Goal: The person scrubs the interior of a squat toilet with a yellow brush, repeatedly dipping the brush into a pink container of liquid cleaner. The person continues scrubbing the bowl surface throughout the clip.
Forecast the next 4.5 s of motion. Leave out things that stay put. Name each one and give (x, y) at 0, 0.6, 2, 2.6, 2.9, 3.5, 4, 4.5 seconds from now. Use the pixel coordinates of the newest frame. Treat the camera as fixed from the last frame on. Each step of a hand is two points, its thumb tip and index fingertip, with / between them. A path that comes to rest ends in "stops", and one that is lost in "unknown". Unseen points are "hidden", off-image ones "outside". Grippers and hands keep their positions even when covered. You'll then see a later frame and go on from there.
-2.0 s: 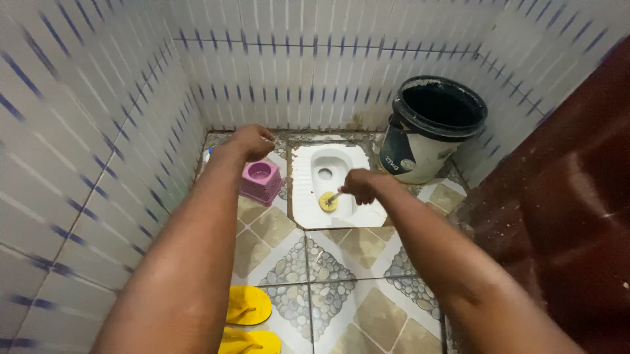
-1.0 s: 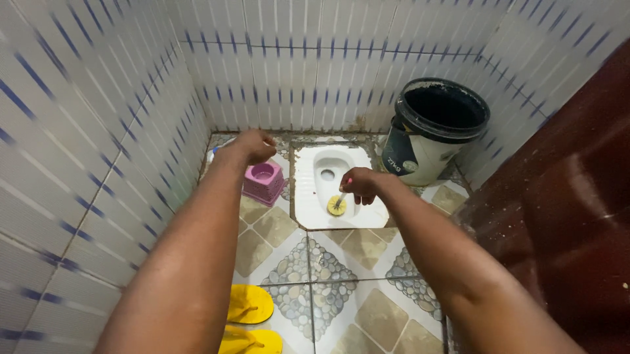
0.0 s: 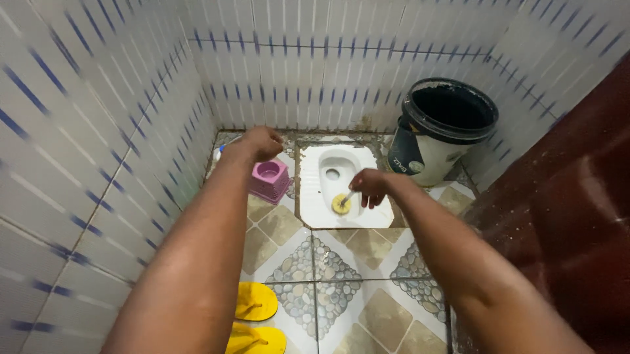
left hand: (279, 150)/(280, 142) (278, 153)/(280, 145) (278, 154)/(277, 149) (277, 152)/(278, 145) (278, 152)/(280, 146) (276, 156)/(273, 159) (275, 156)/(270, 159) (276, 158)/(268, 161)
right hand: (352, 188)/(352, 191) (344, 176)/(348, 184) (334, 187)/(343, 195) (339, 188)/(345, 192) (343, 190)/(350, 196) (350, 195)/(352, 195) (352, 192)/(358, 196) (359, 186)/(361, 185)

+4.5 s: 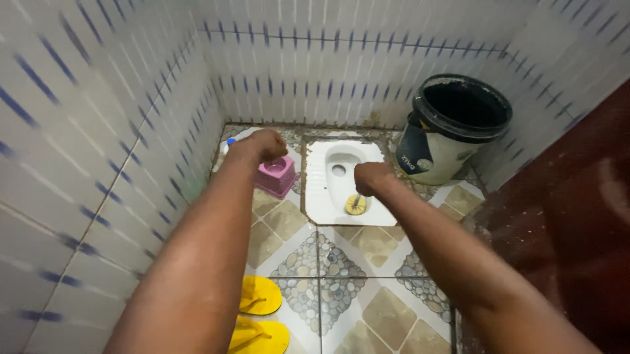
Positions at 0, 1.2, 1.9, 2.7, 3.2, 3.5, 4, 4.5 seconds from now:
yellow toilet brush: (356, 203) (345, 195) (346, 197) (349, 200) (352, 200) (347, 197) (357, 199) (354, 197)
left hand: (282, 153)/(274, 157) (276, 153)/(274, 156) (275, 154)/(267, 157) (272, 155)/(268, 159) (269, 156)/(269, 154) (271, 158)/(267, 161) (280, 158)/(279, 152) (282, 158)/(283, 154)
right hand: (366, 184)/(367, 182) (379, 191)/(380, 191) (375, 200)/(377, 200) (375, 213)/(380, 213) (383, 206)/(383, 205) (380, 205)/(376, 207) (383, 207)/(383, 207) (378, 205)/(377, 207)

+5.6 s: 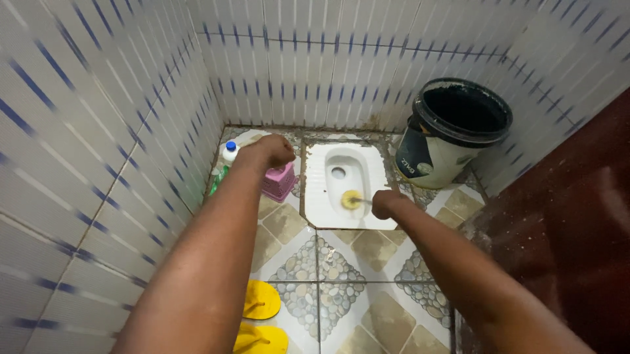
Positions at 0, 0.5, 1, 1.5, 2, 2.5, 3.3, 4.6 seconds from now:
yellow toilet brush: (356, 200) (359, 201) (352, 205) (347, 202) (358, 202) (351, 204) (352, 213) (345, 198)
left hand: (288, 159)/(289, 157) (291, 159)/(288, 159) (289, 159)/(289, 157) (285, 157)/(284, 158) (287, 159)/(287, 159) (284, 159)/(279, 164) (300, 152)/(293, 152) (281, 159)/(280, 161)

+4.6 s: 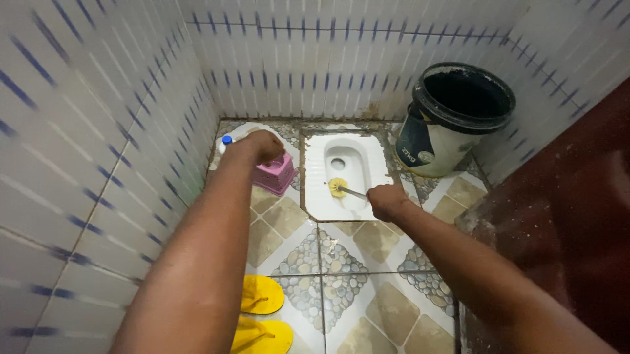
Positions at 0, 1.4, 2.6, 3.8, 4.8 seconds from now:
right hand: (378, 205)/(374, 203) (371, 204)/(368, 203) (352, 213)/(351, 211) (365, 201)/(363, 200) (356, 202)/(373, 201)

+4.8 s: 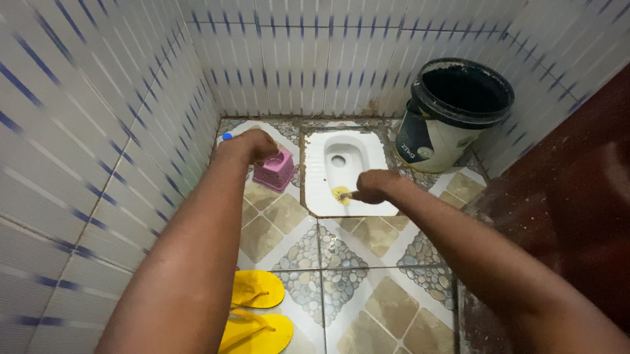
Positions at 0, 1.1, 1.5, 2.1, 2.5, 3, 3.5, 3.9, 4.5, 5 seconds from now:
right hand: (352, 197)/(369, 196) (368, 211)/(365, 207) (363, 205)/(360, 202) (357, 206)/(359, 206) (361, 212)/(361, 209) (376, 210)/(375, 208) (355, 215)/(354, 213) (350, 217)/(350, 215) (353, 217)/(353, 215) (348, 217)/(348, 214)

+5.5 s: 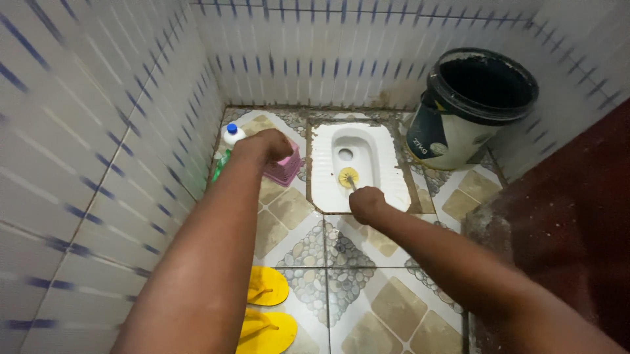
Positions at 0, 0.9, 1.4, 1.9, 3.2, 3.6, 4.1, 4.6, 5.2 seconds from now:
yellow toilet brush: (350, 181) (345, 182) (348, 195) hidden (351, 186) (351, 178) (350, 174) (350, 170) (360, 181)
left hand: (283, 151)/(280, 151) (284, 150)/(279, 148) (281, 149)/(276, 148) (293, 149)/(280, 149) (286, 150)/(277, 148) (291, 154)/(283, 152) (288, 156)/(280, 152) (289, 157)/(284, 151) (298, 150)/(286, 155)
right hand: (363, 212)/(363, 209) (357, 191)/(357, 193) (362, 193)/(362, 191) (358, 196)/(358, 196) (369, 207)/(369, 206) (367, 211)/(366, 206) (361, 212)/(361, 209) (355, 204)/(355, 203) (379, 204)/(380, 202)

